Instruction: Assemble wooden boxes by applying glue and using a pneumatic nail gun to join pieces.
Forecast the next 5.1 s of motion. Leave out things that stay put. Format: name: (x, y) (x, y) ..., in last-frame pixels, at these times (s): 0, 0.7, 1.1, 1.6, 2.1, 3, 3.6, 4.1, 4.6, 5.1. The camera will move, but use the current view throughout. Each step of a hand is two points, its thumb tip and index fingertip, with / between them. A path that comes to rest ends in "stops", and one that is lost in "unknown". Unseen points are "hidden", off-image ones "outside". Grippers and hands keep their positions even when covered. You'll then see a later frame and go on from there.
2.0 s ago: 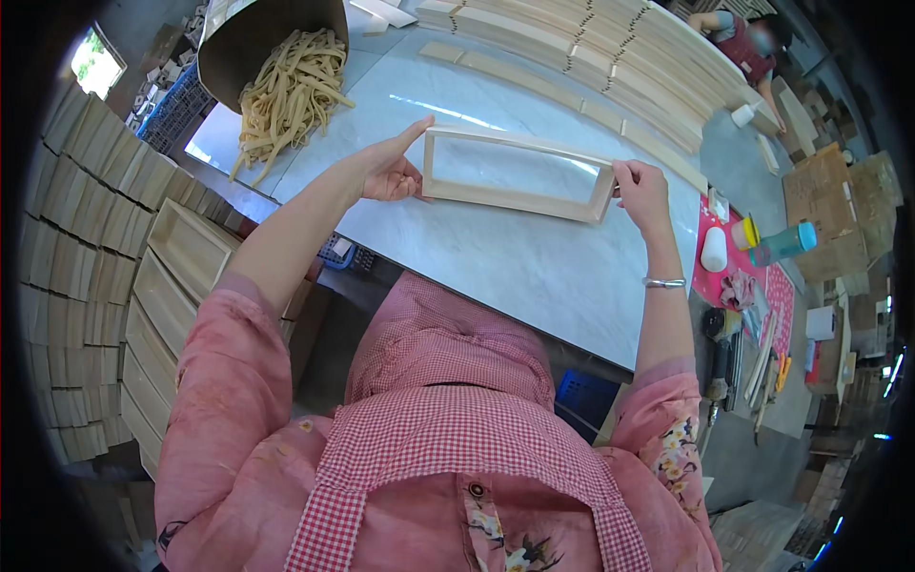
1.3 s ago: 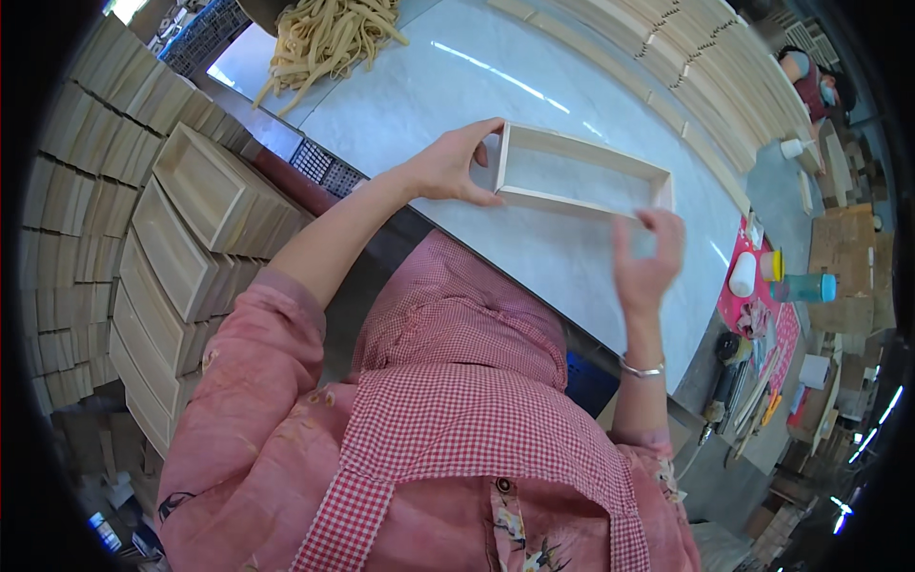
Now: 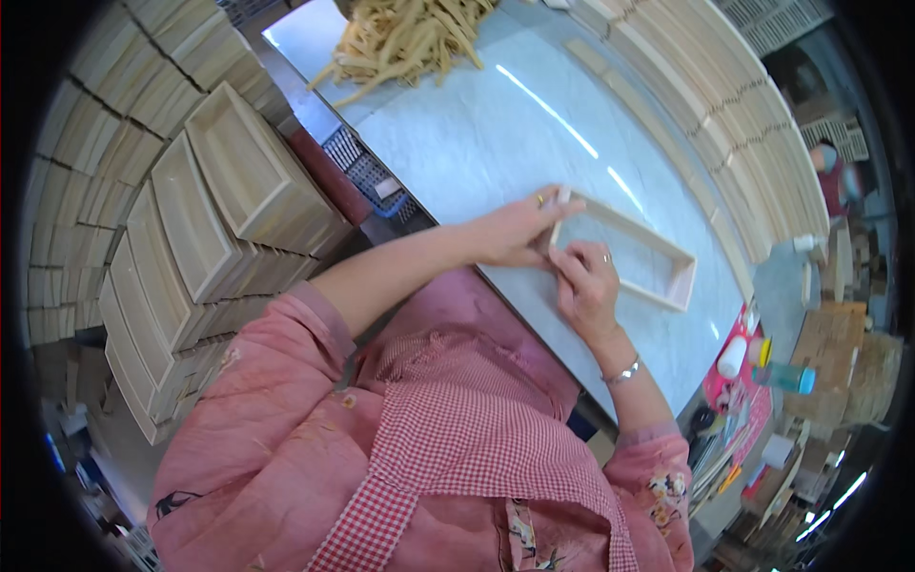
rectangular wooden box frame: (623, 249) (621, 252) (624, 259) (611, 260) (614, 261) (613, 264) (610, 265) (614, 264) stops
tan rubber band: hidden (362, 92) (408, 45) (626, 197) (570, 201) (613, 283) (589, 289) (595, 288) stops
left hand: (542, 259)/(581, 202) (547, 270)/(554, 259) (546, 271)/(569, 242) (531, 268)/(573, 188) (527, 270)/(562, 189) (519, 260)/(554, 191) (520, 250)/(555, 185) (539, 217)/(540, 215) (536, 222)/(535, 226) (540, 218)/(540, 217)
right hand: (560, 265)/(549, 251) (398, 90)/(389, 80) (437, 48)/(436, 41) (612, 189)/(617, 193) (571, 216)/(572, 214) (672, 352)/(678, 337) (656, 333)/(676, 299) (654, 339)/(675, 308) stops

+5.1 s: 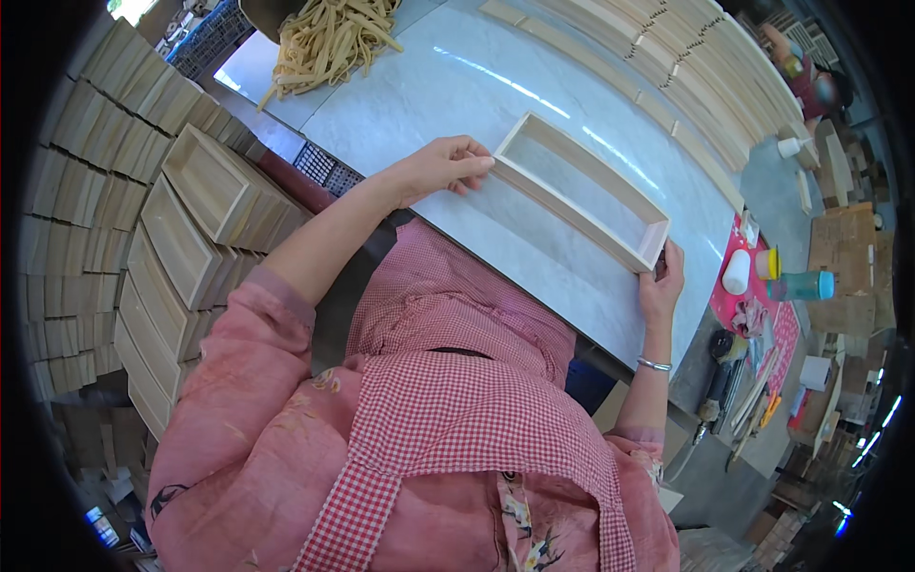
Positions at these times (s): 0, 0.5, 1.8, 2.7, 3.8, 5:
white glue bottle with red nozzle: (736, 272) (736, 272) (667, 212) (585, 179) (608, 150) (686, 229)
left hand: (484, 164)/(486, 166) (478, 154)/(477, 159) (560, 261)/(581, 226) (562, 266)/(571, 239) (559, 261)/(565, 241) (552, 262)/(560, 242)
right hand: (644, 268)/(659, 233) (636, 265)/(652, 236) (683, 223)/(702, 212) (588, 178)/(614, 159) (608, 147)/(637, 136) (693, 227)/(714, 226)

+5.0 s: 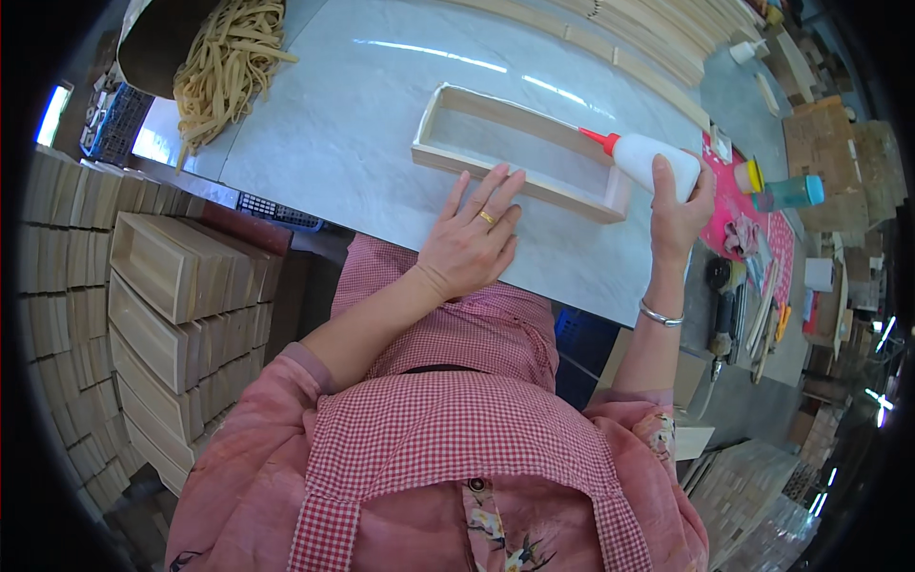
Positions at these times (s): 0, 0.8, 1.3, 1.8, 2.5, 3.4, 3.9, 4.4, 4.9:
white glue bottle with red nozzle: (652, 163) (690, 204) (687, 248) (537, 167) (580, 187) (683, 259) (672, 222) (562, 113) (737, 194)
left hand: (511, 237)/(514, 213) (505, 236)/(509, 213) (504, 234)/(508, 211) (514, 234)/(518, 212) (511, 233)/(515, 211) (505, 235)/(510, 215) (506, 234)/(509, 214) (510, 238)/(515, 217) (490, 243)/(501, 217)
right hand: (659, 161)/(683, 153) (698, 201)/(715, 199) (700, 246)/(715, 236) (544, 168)/(567, 149) (586, 183)/(611, 168) (695, 256)/(710, 247) (688, 231)/(696, 221) (565, 113)/(595, 98) (731, 197)/(746, 213)

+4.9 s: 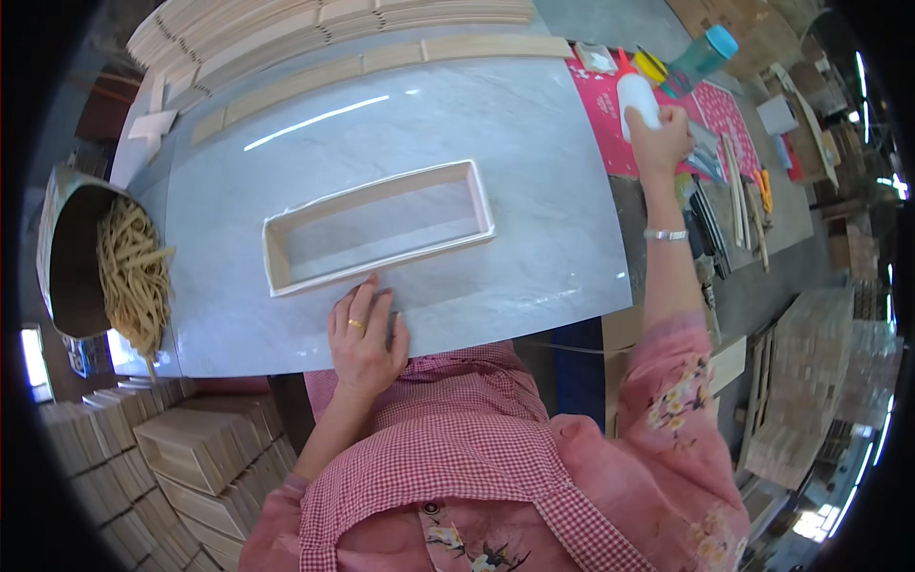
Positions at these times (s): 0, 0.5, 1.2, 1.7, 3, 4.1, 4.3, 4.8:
flat wooden panel: hidden hidden (711, 372) (729, 357) (371, 314) (345, 256) (361, 201) (364, 221)
left hand: (395, 319)/(388, 295) (370, 325)/(373, 299) (378, 309)/(378, 288) (382, 309)/(378, 286) (266, 306)/(285, 291) (235, 279)/(240, 238) (253, 288)/(247, 262) (292, 283)/(282, 270)
right hand: (632, 111)/(658, 117) (678, 119)/(690, 121) (710, 347)/(710, 378) (726, 347)/(734, 368) (472, 307)/(462, 278) (486, 264)/(446, 183) (481, 230)/(445, 145) (474, 224)/(433, 150)

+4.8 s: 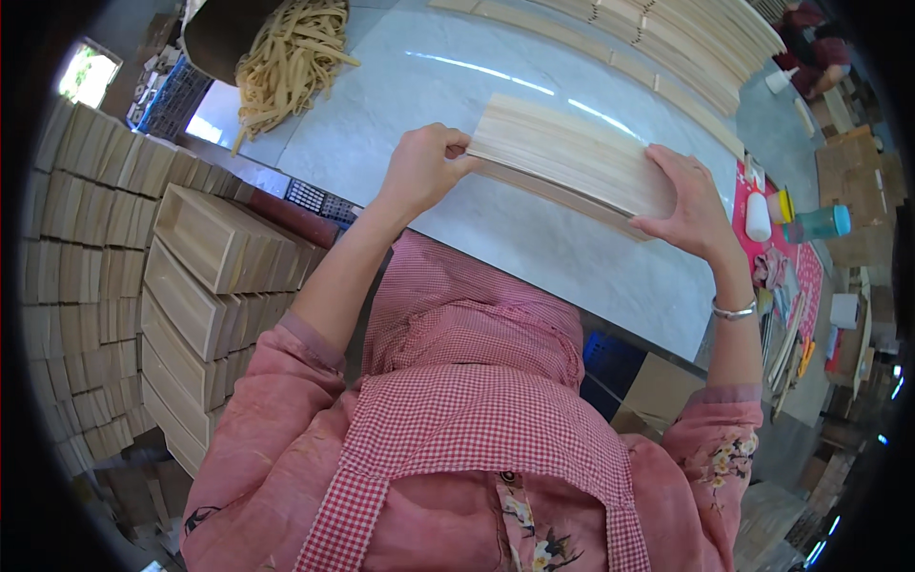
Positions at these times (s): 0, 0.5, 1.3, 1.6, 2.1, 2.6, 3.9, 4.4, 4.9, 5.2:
flat wooden panel: (572, 160) (559, 160) (564, 163) (566, 166) (563, 166) (560, 186) (559, 182) (567, 185) (567, 186) (572, 179)
yellow and black pneumatic nail gun: (751, 317) (751, 317) (751, 317) (751, 317) (751, 317) (751, 317) (773, 286) (724, 257) (724, 251) (715, 253)
left hand: (471, 162)/(465, 147) (463, 159)/(458, 150) (457, 156)/(454, 148) (450, 159)/(446, 146) (439, 163)/(439, 153) (438, 198)/(425, 184) (628, 217)/(628, 183) (637, 219)/(638, 181) (634, 217)/(637, 178) (515, 192)/(526, 142)
right hand: (642, 220)/(649, 151) (631, 223)/(639, 161) (665, 247)/(672, 232) (650, 243)/(652, 242) (648, 243)/(648, 247) (649, 262)/(649, 266) (758, 308)/(764, 309) (712, 277)/(720, 284) (710, 274)/(718, 283) (700, 274)/(711, 281)

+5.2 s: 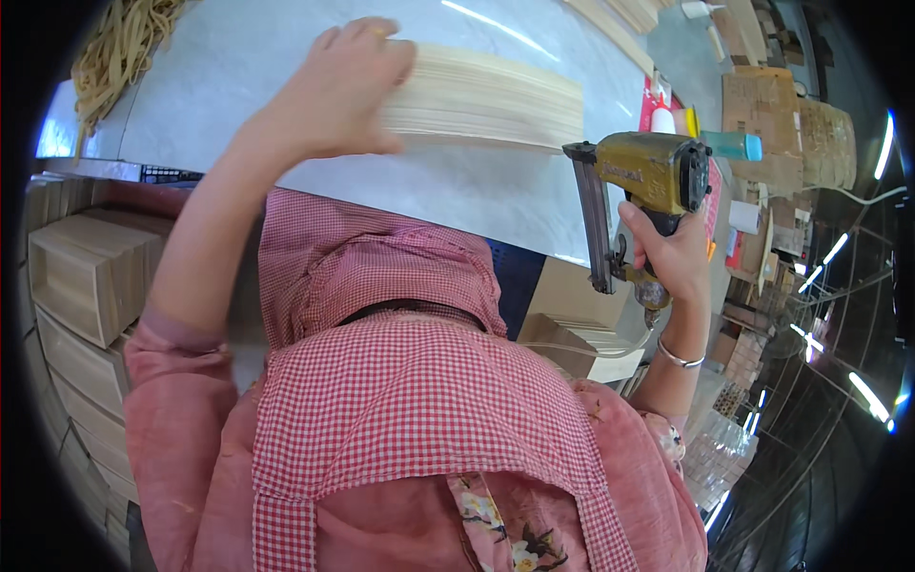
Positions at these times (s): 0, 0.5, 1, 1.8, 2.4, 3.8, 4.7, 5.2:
flat wooden panel: (465, 96) (478, 94) (484, 97) (494, 95) stops
yellow and black pneumatic nail gun: (643, 186) (618, 168) (614, 175) (638, 265) (654, 249) (654, 243) (645, 244) (646, 245)
left hand: (400, 118)/(413, 59) (406, 123)/(423, 72) (408, 129)/(421, 77) (590, 314)/(587, 299) (543, 315)/(528, 295) (576, 316)/(564, 300) (568, 321)/(546, 289) (548, 330)/(559, 292)
right hand: (624, 204)/(632, 207) (600, 193)/(609, 192) (599, 200)/(604, 208) (624, 273)/(619, 274) (666, 253)/(650, 261) (632, 235)/(637, 225) (611, 224)/(620, 216) (640, 250)/(642, 258)

